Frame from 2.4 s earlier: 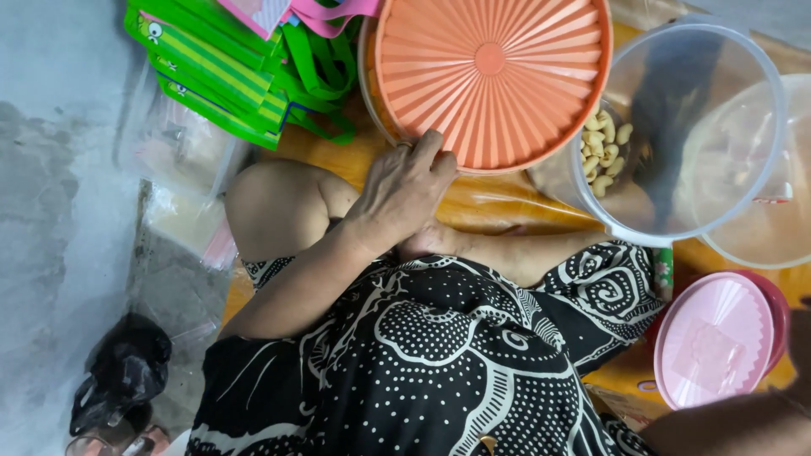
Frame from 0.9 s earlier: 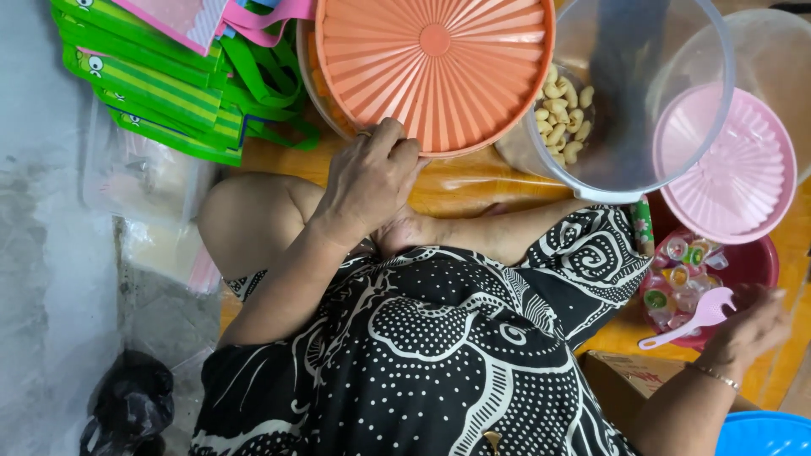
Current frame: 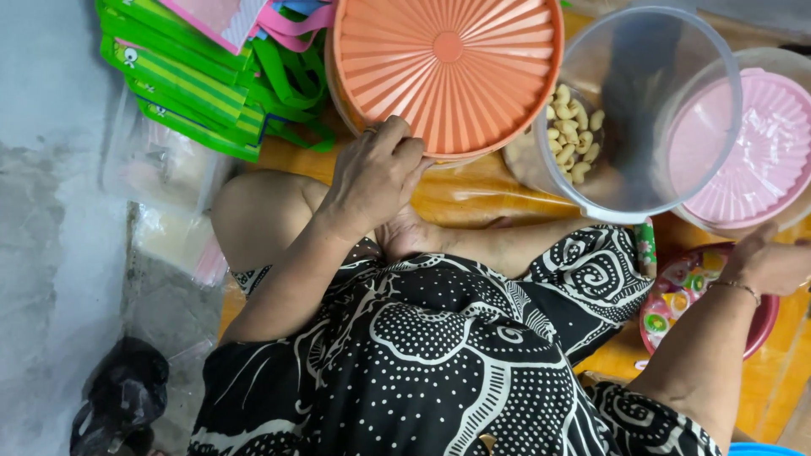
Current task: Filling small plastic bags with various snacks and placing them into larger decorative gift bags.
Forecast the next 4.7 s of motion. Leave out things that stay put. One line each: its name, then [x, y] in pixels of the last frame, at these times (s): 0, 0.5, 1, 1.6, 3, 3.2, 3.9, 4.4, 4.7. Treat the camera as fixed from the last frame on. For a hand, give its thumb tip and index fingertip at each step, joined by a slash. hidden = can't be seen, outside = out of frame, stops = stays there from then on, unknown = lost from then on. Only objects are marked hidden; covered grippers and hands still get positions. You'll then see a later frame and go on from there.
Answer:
orange ribbed lid: [447, 48] [442, 58] [445, 50] [442, 38] [736, 55] [789, 75] [780, 145] [765, 150] [628, 90]
pink ribbed lid: [744, 148] [750, 153] [721, 180] [723, 266] [692, 307] stops
clear tub of orange snack sticks: [337, 89] [337, 89] [337, 89] [337, 89] [337, 89] [412, 50] [377, 57] [355, 42] [397, 66]
left hand: [428, 157]/[415, 156] [425, 170]/[411, 165] [425, 161]/[415, 159] [423, 154]/[413, 150] [442, 98]/[421, 61] [360, 55]/[321, 16] [317, 89]/[312, 87] [319, 104]/[309, 101] [405, 136]/[392, 125]
right hand: [772, 222]/[787, 240] [685, 180]/[694, 185] [702, 248]/[710, 248] [655, 301]/[662, 309] [760, 176]/[769, 167] outside/[802, 193] outside/[792, 249] outside/[777, 254] [670, 206]/[666, 207]

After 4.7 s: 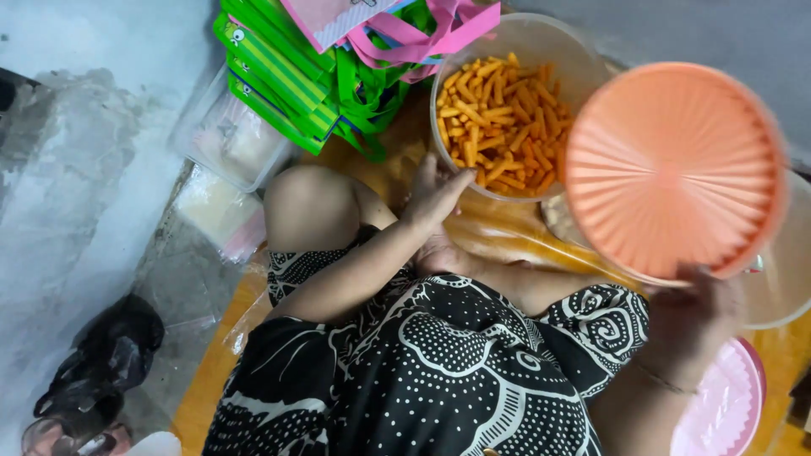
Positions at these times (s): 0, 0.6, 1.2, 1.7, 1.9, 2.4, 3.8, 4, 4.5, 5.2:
orange ribbed lid: [674, 171] [540, 170] [563, 150] [521, 109] [521, 104] [525, 108] [515, 98] [512, 103] [513, 101] [525, 85]
clear tub of orange snack sticks: [517, 111] [487, 53] [487, 53] [487, 53] [487, 53] [513, 170] [498, 178] [494, 184] [492, 182] [489, 161]
pink LOL gift bag: [336, 15] outside outside stops
left hand: [470, 172]/[456, 161] [435, 21]/[415, 48] [402, 78]/[418, 48] [389, 100]/[397, 34] [426, 92]/[413, 63] [448, 109]/[434, 78] [449, 118]/[426, 85] [448, 120]/[423, 86] [453, 127]/[416, 101] [446, 94]/[439, 62]
right hand: [701, 279]/[697, 279] [589, 242]/[589, 229] [602, 236]/[601, 217] [564, 176]/[551, 198] [562, 172]/[543, 211] [527, 173]/[546, 147] [524, 121]/[540, 86] [522, 121]/[537, 92] [561, 153]/[573, 136] [560, 237]/[562, 234]

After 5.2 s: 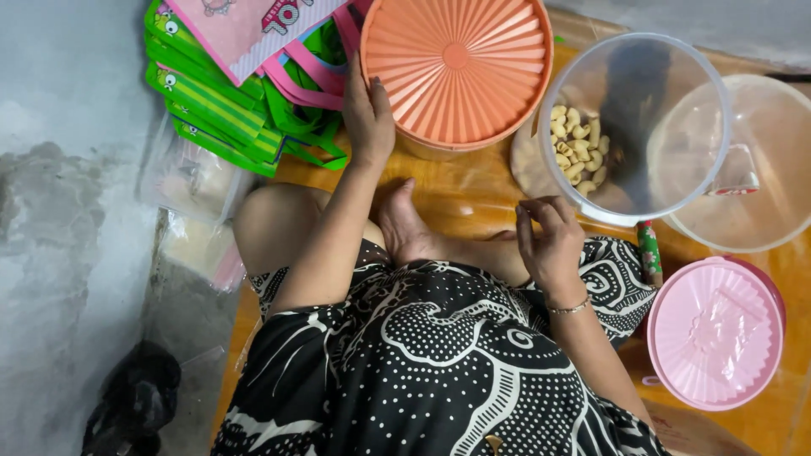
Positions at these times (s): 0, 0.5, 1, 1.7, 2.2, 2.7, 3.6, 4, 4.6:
pink ribbed lid: [715, 333] [715, 333] [715, 333] [694, 212] [678, 120] [655, 116] [594, 173] stops
clear tub of orange snack sticks: [444, 142] [428, 134] stops
tool with green patterned handle: [649, 251] [654, 244] [607, 232] stops
left hand: [377, 85]/[360, 53] [376, 145]/[380, 145] [392, 180]/[394, 173] [399, 196]/[399, 184] [343, 224]/[329, 203] [219, 235]/[247, 227] [93, 289]/[77, 288] [194, 275]/[162, 285] [164, 275]/[163, 272]
right hand: [523, 210]/[524, 206] [653, 251]/[672, 248] [660, 244]/[678, 238] outside [611, 185]/[618, 178] [581, 210]/[612, 179] [460, 256]/[463, 243] stops

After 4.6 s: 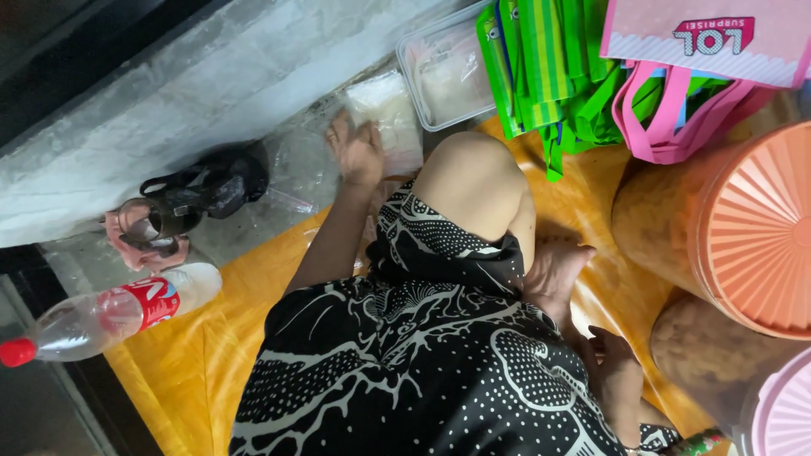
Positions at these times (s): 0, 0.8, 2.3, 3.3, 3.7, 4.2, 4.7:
orange ribbed lid: [788, 228] [788, 228] [788, 228] [788, 228] [788, 228] [788, 228] outside
small clear plastic bag: [361, 133] [398, 106] [676, 329] [717, 355] [708, 348] [679, 308] [635, 277]
left hand: [376, 126]/[374, 122] [403, 105]/[402, 124] [677, 333]/[679, 308] [648, 326]/[667, 283] [654, 319]/[632, 323] [643, 329]/[686, 272] [632, 308]/[658, 270]
right hand: [581, 345]/[594, 331] [601, 332]/[610, 317] [633, 340]/[647, 342] [734, 377]/[727, 373] [739, 385]/[719, 388] [708, 322]/[719, 313] [729, 254]/[748, 262]

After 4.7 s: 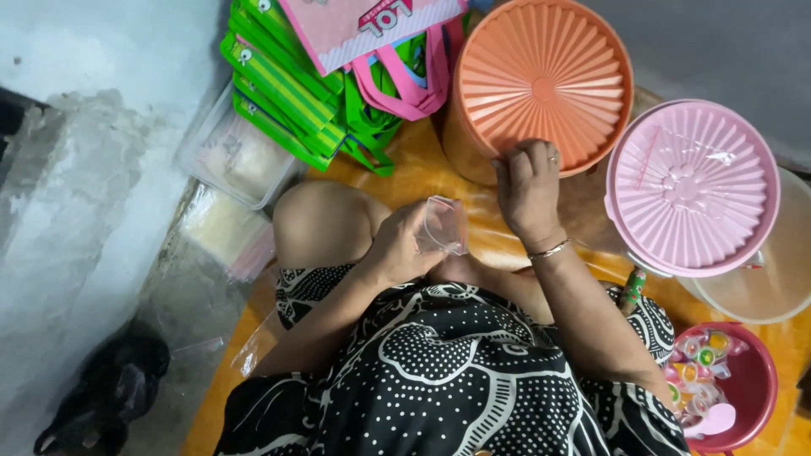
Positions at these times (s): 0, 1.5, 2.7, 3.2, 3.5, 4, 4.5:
orange ribbed lid: [542, 89] [686, 186] [707, 149] stops
pink plastic scoop: [712, 422] [712, 422] [777, 413] [614, 172] [587, 138] [570, 123] [554, 108]
small clear plastic bag: [442, 225] [454, 253] [411, 151] [485, 82] [510, 81] [523, 96] [539, 87]
left hand: [459, 250]/[452, 209] [460, 275]/[465, 242] [443, 153]/[427, 143] [500, 102]/[483, 69] [516, 102]/[518, 58] [534, 118]/[513, 106] [544, 123]/[536, 56]
right hand: [491, 160]/[505, 157] [638, 240]/[650, 213] [782, 437]/[796, 431] [635, 185]/[644, 183] [589, 143]/[583, 148] [556, 127]/[560, 142] [550, 121]/[549, 115]

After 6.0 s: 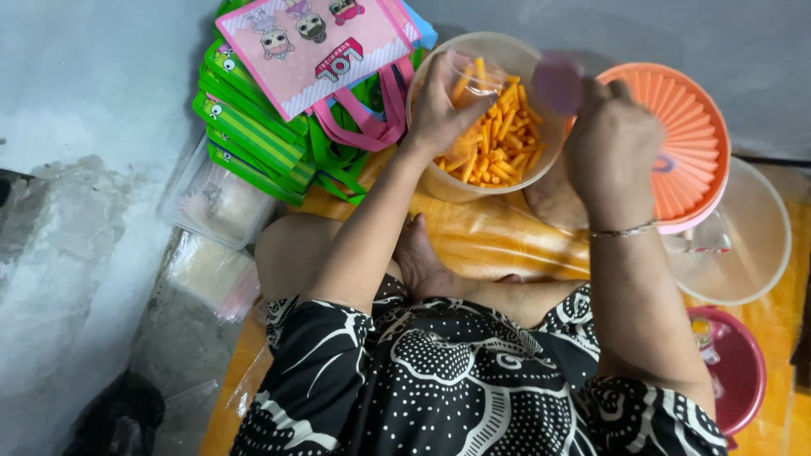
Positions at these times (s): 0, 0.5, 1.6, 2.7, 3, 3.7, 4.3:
pink plastic scoop: [563, 86] [527, 156] [505, 117] [525, 64] [523, 85] [502, 123] [510, 135]
small clear plastic bag: [473, 84] [476, 99] [493, 98] [499, 103] [503, 125] [506, 143] [501, 125]
left hand: [494, 98]/[471, 63] [486, 119]/[464, 80] [503, 118]/[488, 74] [523, 121]/[495, 71] [511, 145]/[496, 84] [472, 173]/[492, 116] [492, 166]/[504, 150]
right hand: [591, 94]/[589, 83] [530, 160]/[532, 165] [519, 137]/[516, 127] [499, 123]/[549, 58] [547, 116]/[551, 97] [541, 140]/[539, 126] [550, 145]/[541, 124]

